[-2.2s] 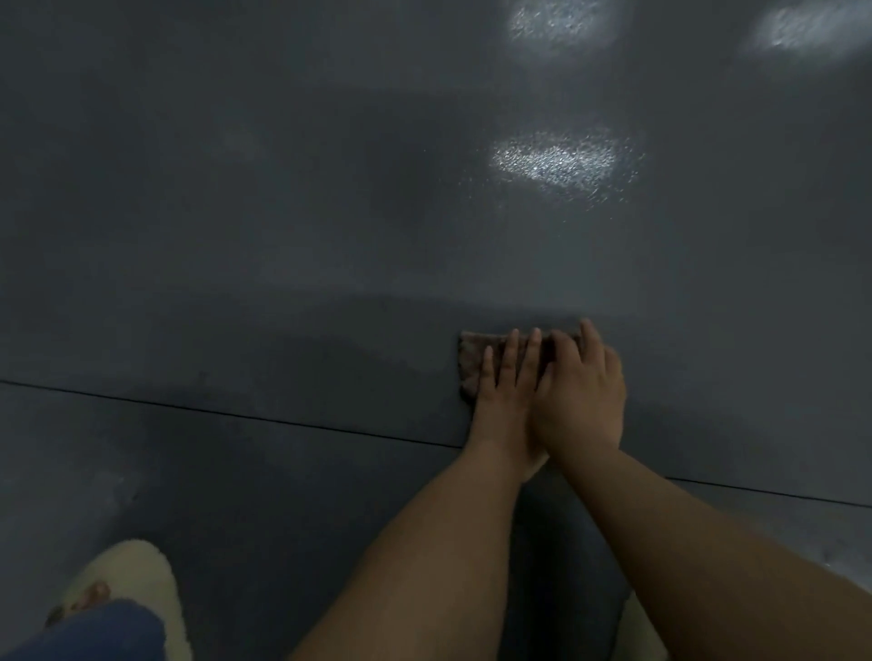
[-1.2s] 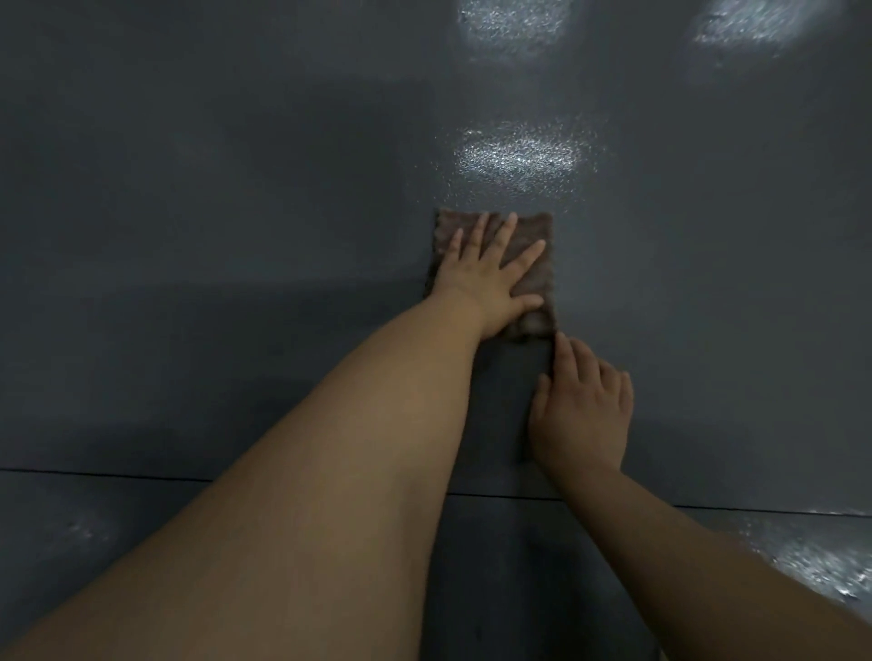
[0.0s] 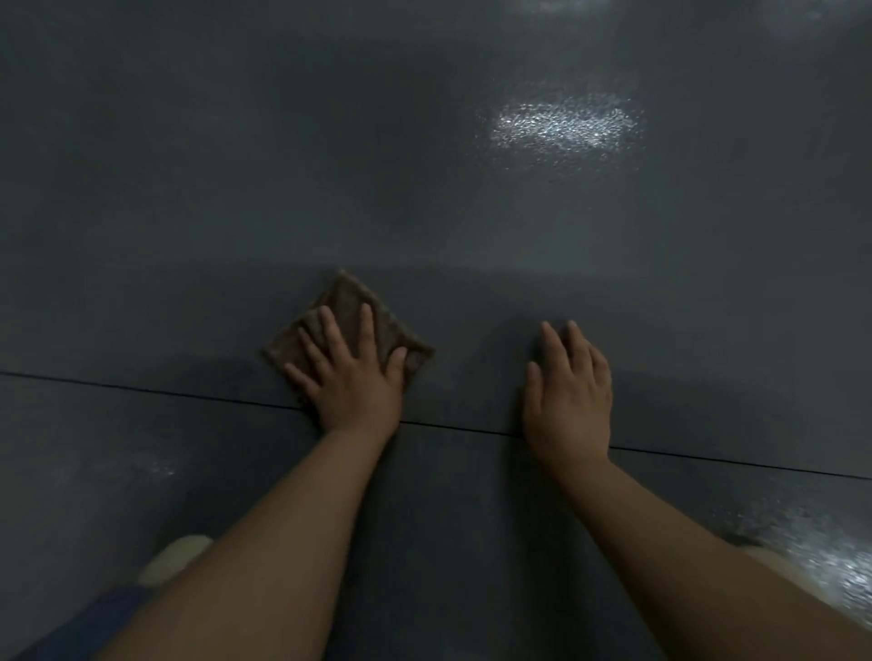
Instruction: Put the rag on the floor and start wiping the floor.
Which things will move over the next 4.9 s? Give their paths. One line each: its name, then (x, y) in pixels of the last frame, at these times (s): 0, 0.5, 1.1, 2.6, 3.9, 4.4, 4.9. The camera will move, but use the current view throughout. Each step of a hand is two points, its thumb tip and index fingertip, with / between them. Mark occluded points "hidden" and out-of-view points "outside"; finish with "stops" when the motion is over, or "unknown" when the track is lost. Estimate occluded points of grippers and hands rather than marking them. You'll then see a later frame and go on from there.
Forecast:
brown folded rag: (346, 349) (390, 361) (280, 347) (43, 467) (354, 458) (346, 525) (357, 476)
left hand: (400, 346)/(358, 302) (434, 390)/(427, 329) (317, 360)/(307, 301) (65, 418)/(7, 439) (399, 485)/(371, 419) (360, 555)/(308, 475) (299, 493)/(301, 471)
right hand: (535, 358)/(549, 325) (461, 352)/(480, 318) (308, 352)/(318, 304) (276, 380)/(290, 332) (412, 479)/(428, 424) (418, 562)/(426, 524) (364, 530)/(367, 499)

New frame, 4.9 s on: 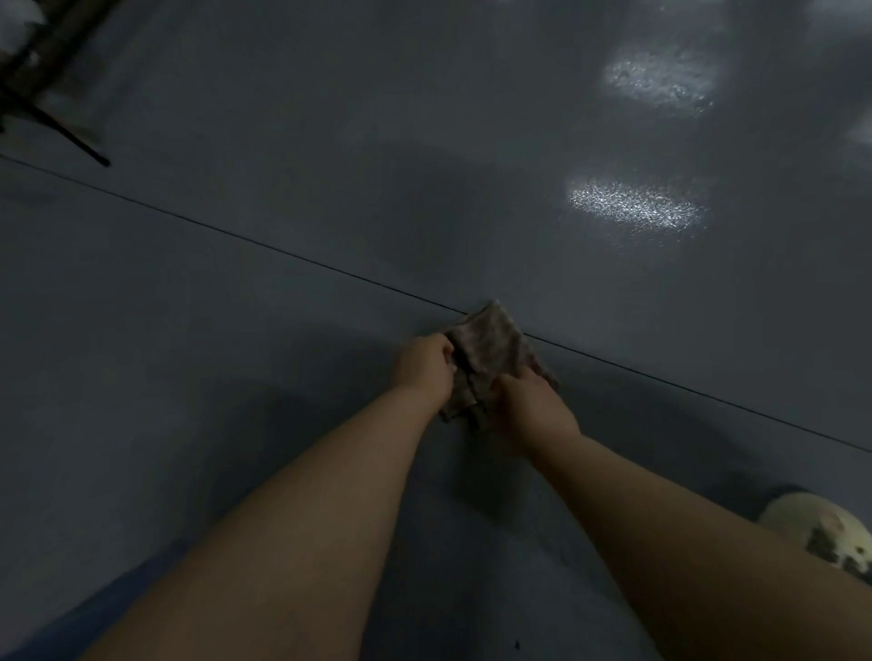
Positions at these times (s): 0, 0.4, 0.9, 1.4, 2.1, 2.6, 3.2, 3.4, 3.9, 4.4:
brown folded rag: (490, 361) (489, 359) (525, 228) (485, 394) (488, 358) (332, 375) (206, 388) (253, 390) (299, 434) (493, 454)
left hand: (446, 360)/(445, 349) (477, 341)/(466, 337) (484, 190)/(483, 195) (453, 429)/(455, 428) (521, 380)/(519, 330) (374, 377)/(335, 344) (242, 366)/(188, 374) (298, 367)/(248, 363) (342, 434)/(301, 403) (508, 511)/(514, 448)
right hand: (490, 400)/(488, 386) (504, 379)/(500, 377) (573, 259)/(581, 232) (512, 449)/(508, 451) (516, 383)/(528, 350) (433, 372)/(451, 336) (425, 377)/(453, 337) (426, 376)/(450, 335) (467, 396)/(473, 357) (542, 412)/(552, 378)

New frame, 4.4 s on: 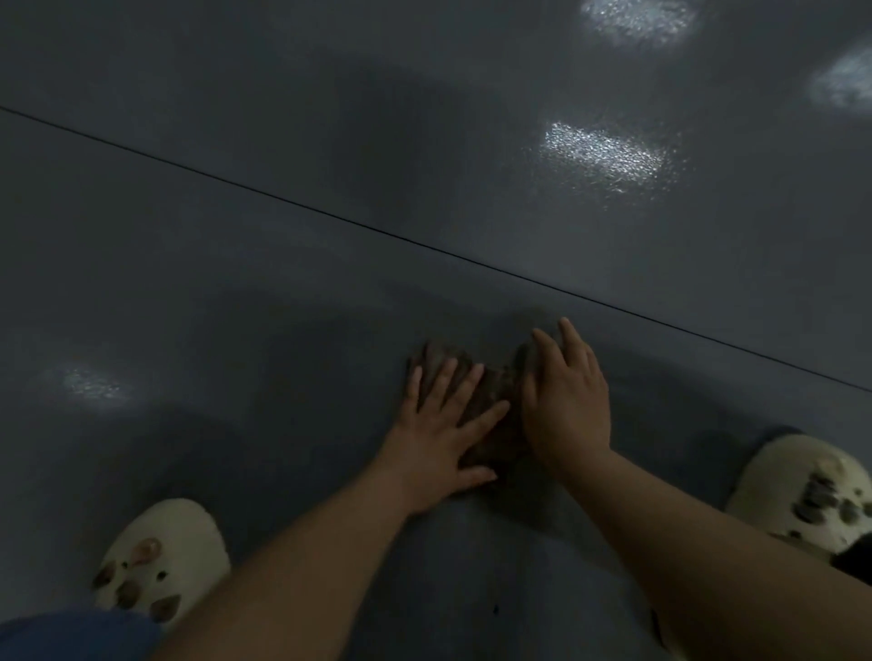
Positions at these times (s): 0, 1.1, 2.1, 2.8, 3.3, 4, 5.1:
brown folded rag: (470, 409) (570, 390) (641, 379) (741, 369) (618, 478) (725, 525) outside
left hand: (488, 470)/(493, 401) (506, 451)/(498, 341) (501, 459)/(487, 351) (499, 474)/(486, 350) (515, 427)/(502, 346) (724, 475)/(755, 394) (798, 511)/(831, 430)
right hand: (526, 360)/(536, 322) (529, 414)/(517, 376) (579, 386)/(587, 342) (684, 360)/(702, 320) (596, 519)/(575, 482) (675, 564)/(654, 513) outside

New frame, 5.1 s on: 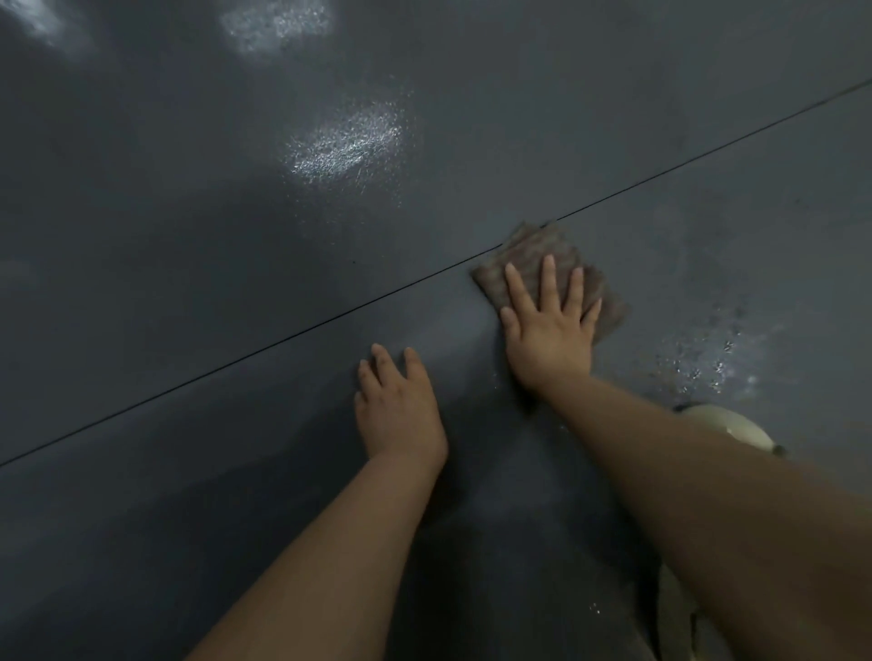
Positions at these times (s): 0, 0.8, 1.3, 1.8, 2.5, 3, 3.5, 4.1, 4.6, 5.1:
brown folded rag: (548, 290) (535, 347) (620, 258) (644, 243) (753, 220) (728, 186) (816, 261) (697, 277) (622, 402) (759, 343)
left hand: (429, 420)/(402, 338) (437, 437)/(402, 338) (507, 394)/(470, 308) (588, 415)/(551, 304) (589, 414)/(553, 305) (591, 413)/(556, 303) (591, 413)/(557, 301) (567, 426)/(551, 319) (576, 508)/(538, 405) (575, 531)/(537, 408)
right hand: (506, 303)/(513, 261) (480, 359)/(493, 312) (571, 262)/(580, 226) (603, 253)/(600, 216) (709, 210)/(720, 183) (684, 192)/(685, 160) (768, 239)/(788, 220) (658, 289)/(659, 252) (581, 429)/(571, 380) (715, 342)/(723, 306)

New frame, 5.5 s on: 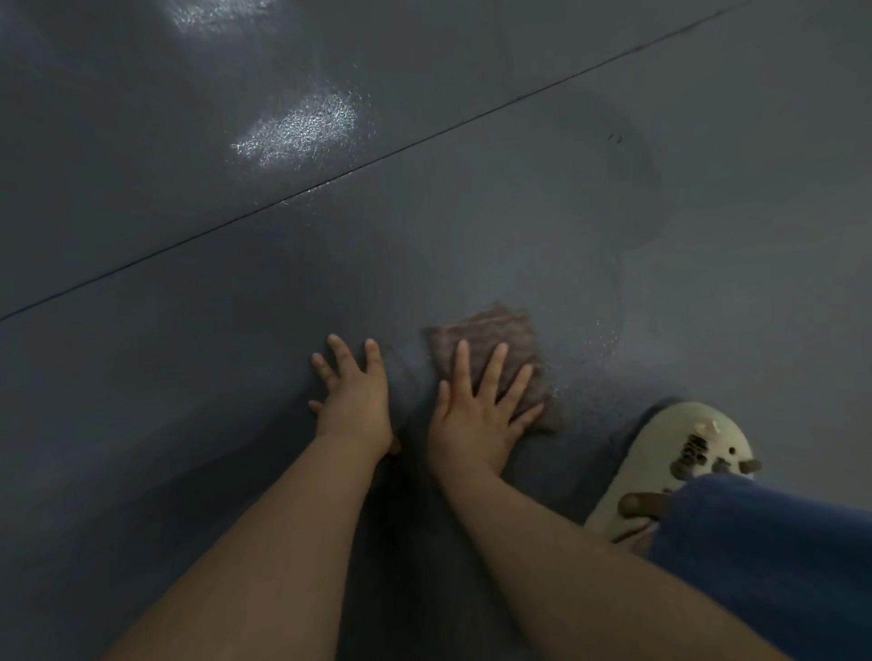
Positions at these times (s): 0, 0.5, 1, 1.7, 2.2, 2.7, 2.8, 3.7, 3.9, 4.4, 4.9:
brown folded rag: (493, 372) (551, 266) (536, 409) (471, 342) (443, 319) (251, 431) (276, 377) (243, 300) (322, 296) (228, 435) (124, 509)
left hand: (399, 446)/(367, 338) (397, 445)/(368, 335) (398, 447)/(368, 342) (361, 476)/(303, 390) (328, 475)/(283, 395) (219, 483)/(150, 402) (204, 484)/(137, 397) (196, 478)/(123, 393) (196, 480)/(125, 393) (175, 498)/(125, 407) (25, 540)/(17, 523)
right hand: (445, 375)/(467, 338) (518, 272)/(526, 238) (478, 398)/(510, 374) (421, 353)/(435, 309) (406, 340)/(409, 299) (225, 492)/(207, 445) (252, 419)/(244, 373) (217, 329)/(207, 288) (288, 316)/(297, 275) (195, 484)/(198, 426) (77, 585)/(63, 541)

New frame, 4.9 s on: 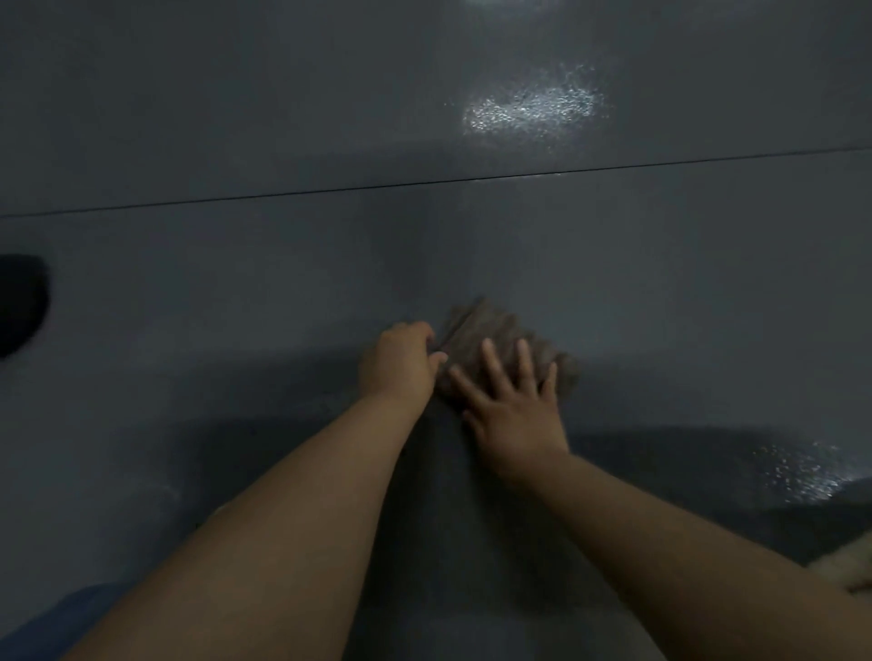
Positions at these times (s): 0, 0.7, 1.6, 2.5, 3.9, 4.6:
brown folded rag: (501, 364) (481, 311) (416, 357) (406, 312) (385, 390) (420, 331)
left hand: (439, 350)/(429, 335) (388, 343)/(362, 283) (336, 390)/(321, 288) (326, 385)/(312, 310) (347, 430)/(352, 371) (446, 377)/(456, 317)
right hand: (457, 402)/(444, 365) (440, 335)/(442, 298) (394, 403)/(389, 372) (381, 339)/(382, 300) (417, 433)/(422, 406) (461, 342)/(476, 325)

